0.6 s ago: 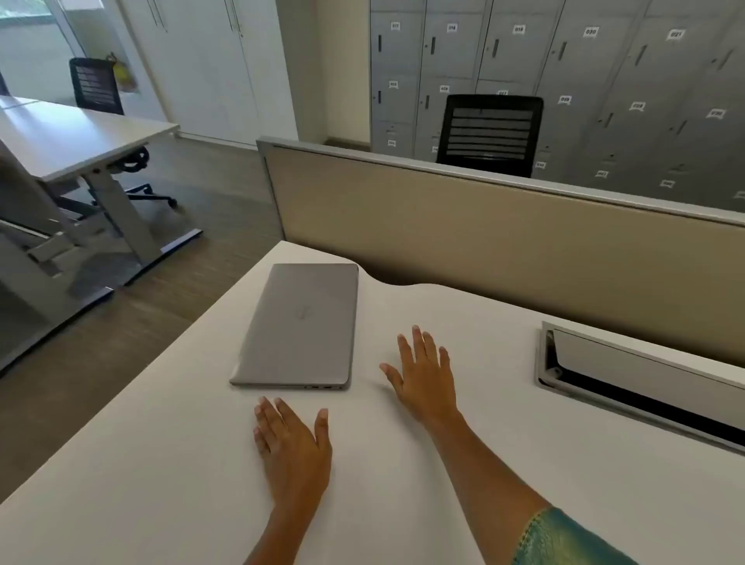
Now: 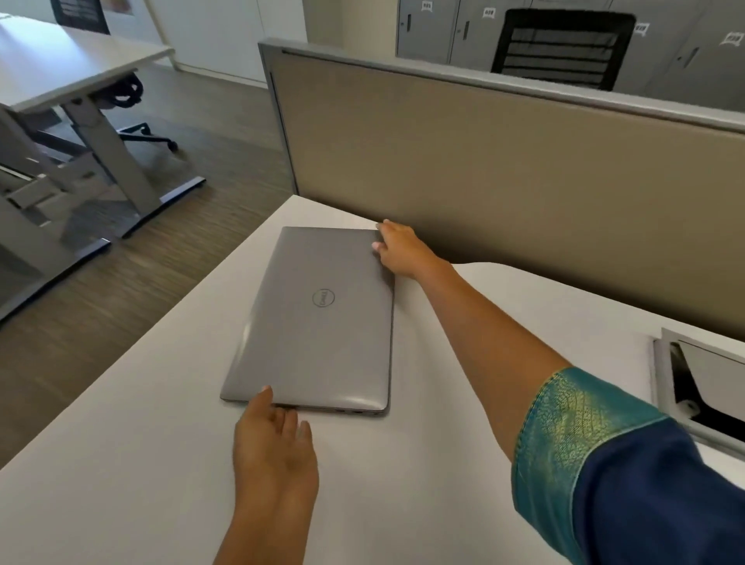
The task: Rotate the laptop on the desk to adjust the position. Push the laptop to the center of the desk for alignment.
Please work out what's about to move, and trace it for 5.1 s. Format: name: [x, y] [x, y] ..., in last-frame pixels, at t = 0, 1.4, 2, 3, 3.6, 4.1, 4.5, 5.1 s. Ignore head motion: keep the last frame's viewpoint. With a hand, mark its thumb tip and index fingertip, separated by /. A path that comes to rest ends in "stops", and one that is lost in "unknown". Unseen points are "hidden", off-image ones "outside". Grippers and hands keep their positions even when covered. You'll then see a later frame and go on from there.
closed gray Dell laptop: [322, 299] [419, 440] outside outside outside outside outside outside
left hand: [272, 386]/[274, 396] outside/[318, 530] outside outside outside outside outside outside
right hand: [376, 243]/[382, 229] [514, 394]/[535, 405] outside outside unknown

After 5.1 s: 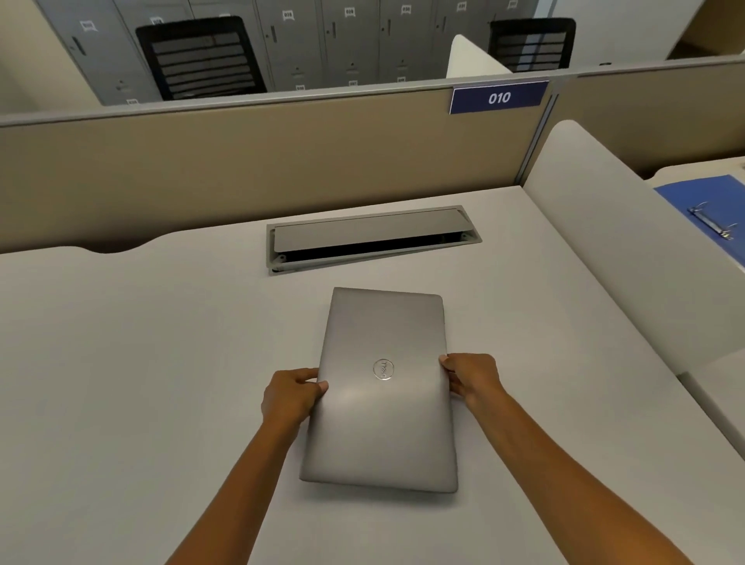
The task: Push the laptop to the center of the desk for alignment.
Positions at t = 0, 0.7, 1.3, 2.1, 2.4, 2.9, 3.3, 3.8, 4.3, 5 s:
closed gray Dell laptop: [383, 369] [389, 380] [389, 380] [380, 384] [374, 393] [384, 402] [394, 410] [399, 415] [393, 418] [394, 419]
left hand: [326, 383]/[317, 373] [335, 404]/[325, 400] [361, 308]/[350, 292] [361, 318]/[345, 313] [319, 341]/[307, 342] [293, 397]/[279, 394] [302, 420]/[288, 417] [305, 429]/[290, 427] [302, 434]/[284, 433] [326, 362]/[283, 328]
right hand: [438, 362]/[441, 368] [439, 365]/[446, 364] [463, 445]/[460, 442] [445, 480]/[434, 485] [465, 452]/[456, 436] [475, 390]/[464, 385] [480, 379]/[479, 385] [483, 391]/[479, 393] [483, 395]/[482, 388] [422, 350]/[440, 308]

